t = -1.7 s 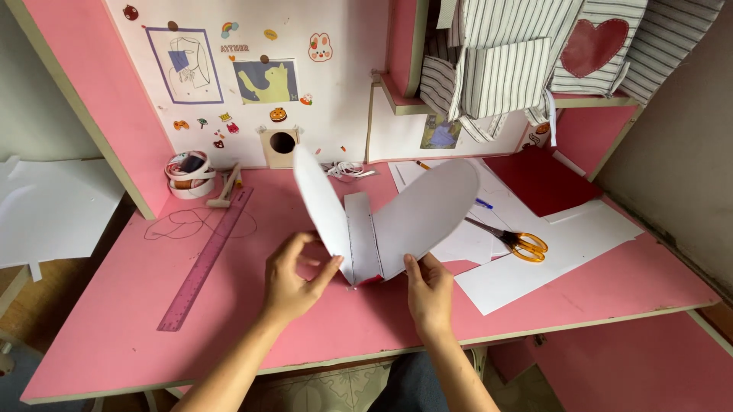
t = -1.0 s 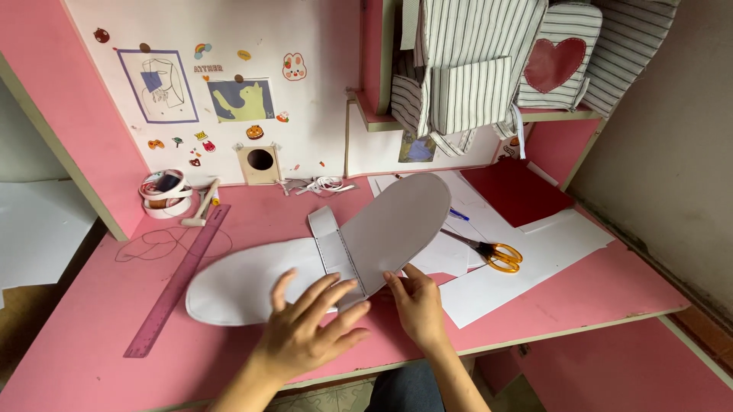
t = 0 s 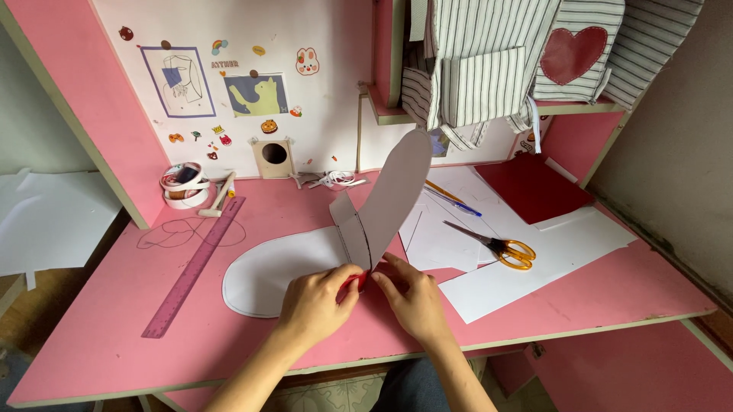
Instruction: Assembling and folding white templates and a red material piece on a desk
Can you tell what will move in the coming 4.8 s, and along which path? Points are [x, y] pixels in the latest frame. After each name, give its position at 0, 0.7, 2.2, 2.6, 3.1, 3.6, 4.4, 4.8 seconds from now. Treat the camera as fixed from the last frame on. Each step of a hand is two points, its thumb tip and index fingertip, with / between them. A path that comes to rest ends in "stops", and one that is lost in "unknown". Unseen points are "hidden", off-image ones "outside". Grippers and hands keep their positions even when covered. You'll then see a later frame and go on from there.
white and red template with two rounded panels: [357, 243] [344, 248] [341, 261] [326, 267] [330, 271] [323, 271] [328, 263] [365, 287]
left hand: [353, 283]/[359, 275] [363, 286]/[368, 283] [351, 285]/[348, 286] [371, 269]/[373, 265] [371, 273]/[375, 256] [361, 287]/[354, 255] [383, 277]/[383, 256] [354, 244]/[367, 208]
right hand: [376, 275]/[382, 253] [371, 277]/[366, 251] [365, 287]/[362, 259] [368, 290]/[364, 263] [382, 279]/[366, 279] [372, 282]/[364, 272] [389, 275]/[390, 249] [389, 241]/[370, 222]

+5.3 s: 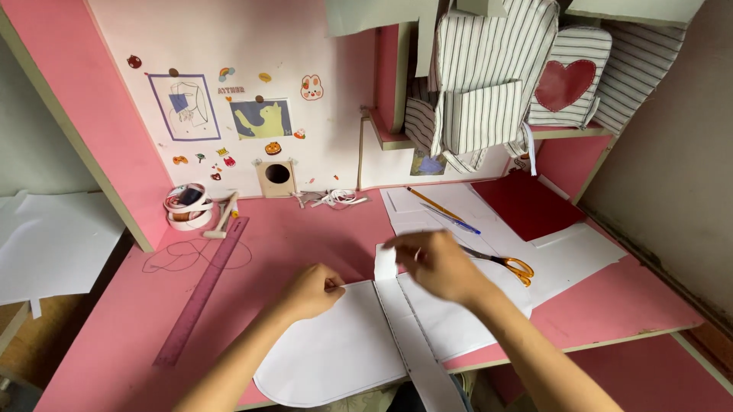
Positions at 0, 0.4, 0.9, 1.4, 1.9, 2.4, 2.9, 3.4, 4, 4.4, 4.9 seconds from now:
left hand: [344, 295]/[344, 293] [365, 287]/[370, 284] [358, 281]/[372, 283] [351, 287]/[367, 283] [351, 293]/[362, 284] [341, 297]/[349, 289] [338, 298]/[344, 288] [326, 304]/[332, 292] [320, 306]/[322, 294] [316, 310]/[318, 302] [314, 313]/[316, 303]
right hand: [400, 257]/[386, 248] [385, 294]/[377, 286] [389, 297]/[374, 285] [390, 302]/[372, 287] [390, 303]/[368, 285] [389, 303]/[369, 287] [386, 301]/[366, 290] [387, 302]/[365, 290] [350, 312]/[337, 299] [351, 314]/[332, 298] [348, 316]/[326, 302]

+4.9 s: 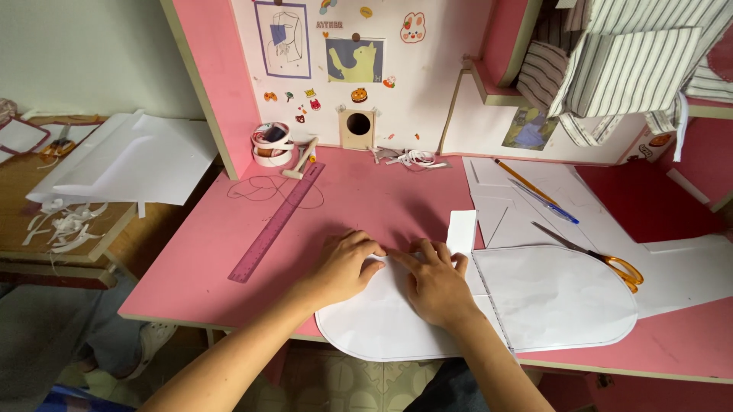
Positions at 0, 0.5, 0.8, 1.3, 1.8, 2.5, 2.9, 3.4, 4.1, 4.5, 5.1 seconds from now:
white and red template with two rounded panels: [481, 300] [481, 297] [479, 295] [482, 298] [482, 298] [480, 296] [479, 296] [480, 294] [481, 305] [486, 317] [483, 317]
left hand: [380, 264]/[383, 254] [371, 262]/[376, 255] [369, 262]/[372, 254] [360, 267]/[366, 254] [362, 251]/[362, 259] [364, 254]/[365, 255] [363, 256]/[361, 254] [357, 261]/[354, 259] [361, 252]/[359, 255] [375, 233]/[377, 238] [378, 243]/[378, 243]
right hand: [415, 275]/[393, 256] [414, 273]/[387, 256] [414, 270]/[386, 254] [414, 272]/[387, 255] [414, 270]/[388, 254] [414, 272]/[388, 253] [414, 271]/[388, 253] [413, 271]/[388, 252] [418, 271]/[398, 247] [403, 268]/[393, 240] [407, 258]/[393, 241]

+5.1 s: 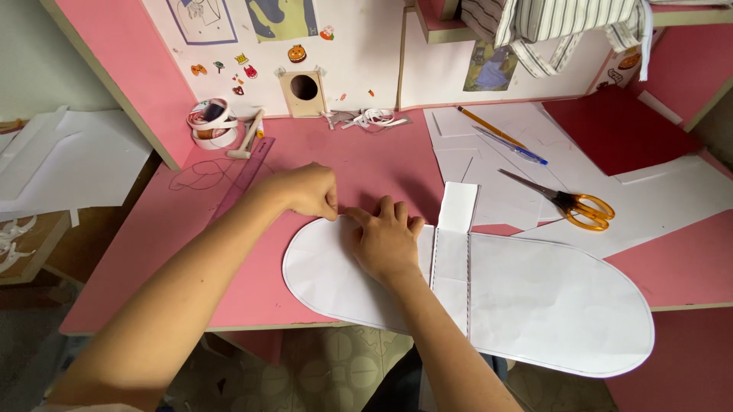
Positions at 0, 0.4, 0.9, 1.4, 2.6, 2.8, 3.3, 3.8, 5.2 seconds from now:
left hand: [331, 220]/[333, 220] [326, 223]/[324, 220] [316, 223]/[316, 225] [316, 225]/[318, 226] [308, 228]/[306, 230] [306, 230]/[303, 232] [300, 224]/[304, 221] [308, 226]/[308, 224] [300, 229]/[300, 227]

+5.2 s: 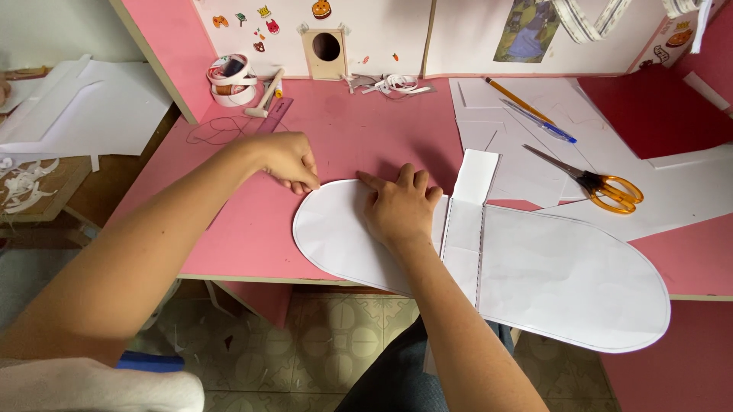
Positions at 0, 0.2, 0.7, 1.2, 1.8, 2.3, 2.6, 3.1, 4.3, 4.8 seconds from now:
left hand: [314, 189]/[314, 188] [314, 189]/[314, 188] [316, 191]/[311, 190] [313, 195]/[305, 194] [304, 196]/[301, 197] [297, 199]/[295, 200] [301, 195]/[301, 192] [300, 199]/[298, 199] [298, 201]/[296, 203] [298, 201]/[297, 195]

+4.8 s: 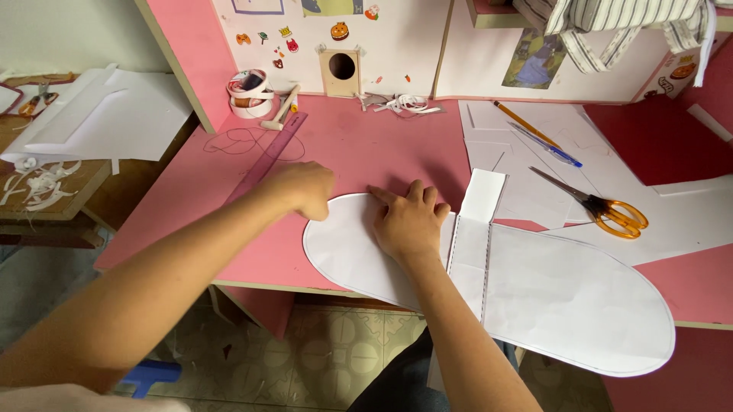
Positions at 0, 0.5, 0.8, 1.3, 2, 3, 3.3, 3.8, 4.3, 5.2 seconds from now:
left hand: [312, 210]/[311, 205] [313, 217]/[306, 214] [318, 214]/[317, 210] [307, 218]/[307, 215] [311, 211]/[311, 207] [323, 218]/[323, 206] [307, 219]/[302, 220] [308, 223]/[302, 221] [333, 194]/[331, 200] [349, 185]/[346, 186]
right hand: [386, 208]/[374, 193] [387, 208]/[375, 192] [385, 209]/[374, 193] [386, 210]/[376, 194] [385, 204]/[383, 194] [381, 205]/[382, 199] [384, 206]/[384, 198] [382, 206]/[382, 198] [370, 217]/[374, 199] [352, 217]/[352, 205]

